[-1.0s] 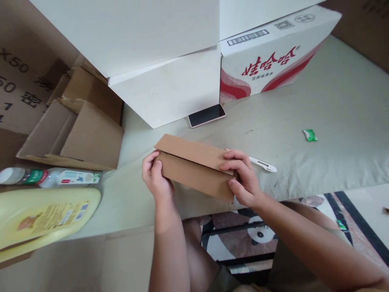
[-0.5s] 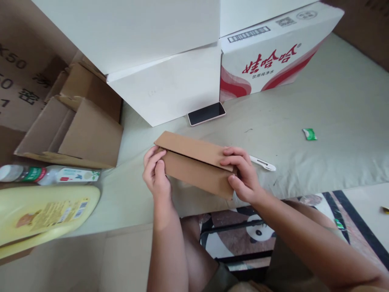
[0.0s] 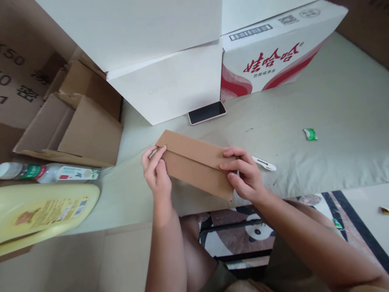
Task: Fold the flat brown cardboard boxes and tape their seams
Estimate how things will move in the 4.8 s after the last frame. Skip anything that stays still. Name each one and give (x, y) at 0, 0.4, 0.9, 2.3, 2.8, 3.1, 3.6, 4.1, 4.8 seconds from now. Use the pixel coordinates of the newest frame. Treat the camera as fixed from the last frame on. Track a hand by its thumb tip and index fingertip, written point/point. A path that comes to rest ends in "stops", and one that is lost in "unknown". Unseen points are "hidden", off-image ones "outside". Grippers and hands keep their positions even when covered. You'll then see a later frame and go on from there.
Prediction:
small brown cardboard box: (196, 164) (189, 164) (180, 156) (199, 154) (200, 157) (199, 156) (199, 156) (204, 157) (225, 169)
white utility knife: (262, 163) (262, 163) (262, 163) (262, 163) (262, 163) (262, 163) (239, 153) (253, 144) (278, 191)
left hand: (160, 159)/(164, 147) (150, 161)/(153, 149) (137, 155)/(144, 145) (172, 160)/(171, 143) (177, 161)/(180, 145) (177, 161)/(181, 145) (177, 160)/(181, 145) (179, 161)/(186, 145) (224, 179)/(221, 158)
right hand: (229, 173)/(220, 172) (233, 168)/(231, 149) (228, 180)/(213, 152) (223, 173)/(212, 169) unknown

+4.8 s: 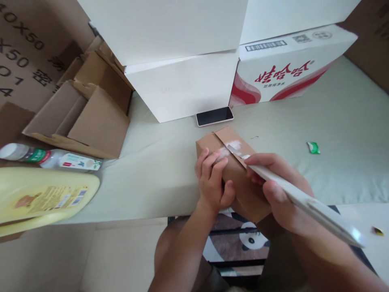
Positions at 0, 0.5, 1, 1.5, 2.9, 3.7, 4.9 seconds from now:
small brown cardboard box: (234, 172) (229, 157) (228, 155) (230, 163) stops
white utility knife: (295, 195) (259, 194) (251, 187) (266, 188) (272, 198) (283, 200) (285, 203)
left hand: (232, 182)/(230, 161) (229, 179)/(227, 163) (227, 178)/(226, 160) (227, 179)/(225, 163) (225, 176)/(223, 162) stops
right hand: (258, 182)/(241, 166) (236, 175)/(227, 167) (233, 169)/(225, 166) (239, 166)/(233, 163) (243, 172)/(238, 170) (248, 172)/(243, 171) (249, 175)/(244, 174)

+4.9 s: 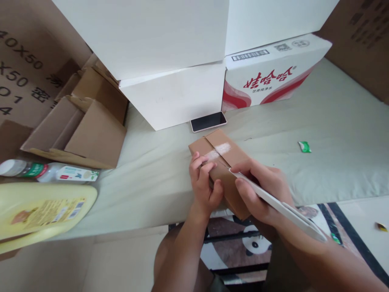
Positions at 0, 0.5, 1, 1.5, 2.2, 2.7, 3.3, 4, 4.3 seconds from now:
small brown cardboard box: (224, 169) (224, 169) (224, 169) (223, 169) (223, 169) (228, 174) (216, 170) (205, 159) (205, 157)
white utility knife: (275, 203) (273, 202) (273, 202) (267, 202) (273, 204) (312, 204) (272, 168) (251, 164) (242, 158)
left hand: (218, 180)/(216, 166) (218, 179)/(216, 166) (218, 179)/(216, 166) (219, 179)/(216, 167) (217, 180)/(215, 166) (212, 182)/(212, 170) (193, 178)/(194, 167) (175, 159)/(178, 157) unknown
right hand: (238, 178)/(234, 177) (235, 179)/(231, 178) (236, 178)/(231, 176) (232, 179)/(229, 176) (235, 180)/(230, 178) (258, 175)/(250, 170) (241, 167)/(237, 156) (242, 158)/(238, 149) (247, 161)/(238, 148)

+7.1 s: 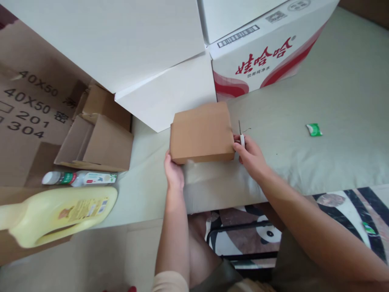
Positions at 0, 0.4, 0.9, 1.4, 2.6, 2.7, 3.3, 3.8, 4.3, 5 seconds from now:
small brown cardboard box: (202, 134) (200, 143) (147, 138) hidden (183, 136) (183, 136) (182, 139) (181, 141) stops
white utility knife: (242, 139) (247, 138) (225, 165) (216, 177) (211, 165) (211, 165) (213, 169) (216, 175) (218, 162) (212, 171)
left hand: (166, 153)/(169, 152) (170, 159)/(177, 155) (160, 160)/(176, 151) unknown
right hand: (233, 143)/(233, 139) (237, 144)/(238, 143) (222, 159)/(218, 173) (209, 169)/(209, 184) (209, 169)/(215, 179) (209, 169)/(215, 179) (211, 171)/(218, 182) (213, 182)/(221, 191) (215, 166)/(224, 177) (209, 176)/(212, 184)

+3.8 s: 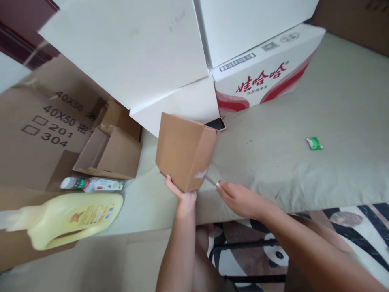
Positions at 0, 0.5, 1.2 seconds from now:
white utility knife: (217, 185) (218, 172) (212, 181)
right hand: (215, 191)/(223, 201) (217, 176)/(226, 187) (211, 186)/(214, 194)

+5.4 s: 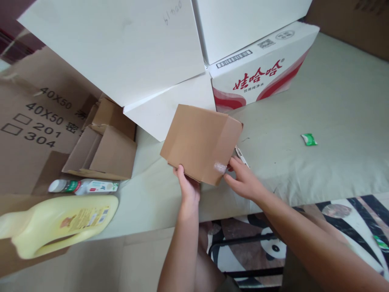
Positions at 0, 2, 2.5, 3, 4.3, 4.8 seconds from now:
small brown cardboard box: (201, 144) (202, 144) (202, 144) (170, 153) (196, 141) (182, 146)
white utility knife: (240, 155) (240, 155) (240, 155) (240, 155) (282, 143) (251, 174)
left hand: (179, 165)/(183, 157) (179, 165)/(184, 157) (179, 165)/(184, 157) (170, 167)/(185, 158) (197, 177)/(166, 168) (170, 167)/(182, 159)
right hand: (226, 174)/(220, 169) (222, 175)/(219, 169) (222, 175)/(218, 169) (225, 175)/(218, 163) (275, 144)/(276, 138) (240, 178)/(235, 169)

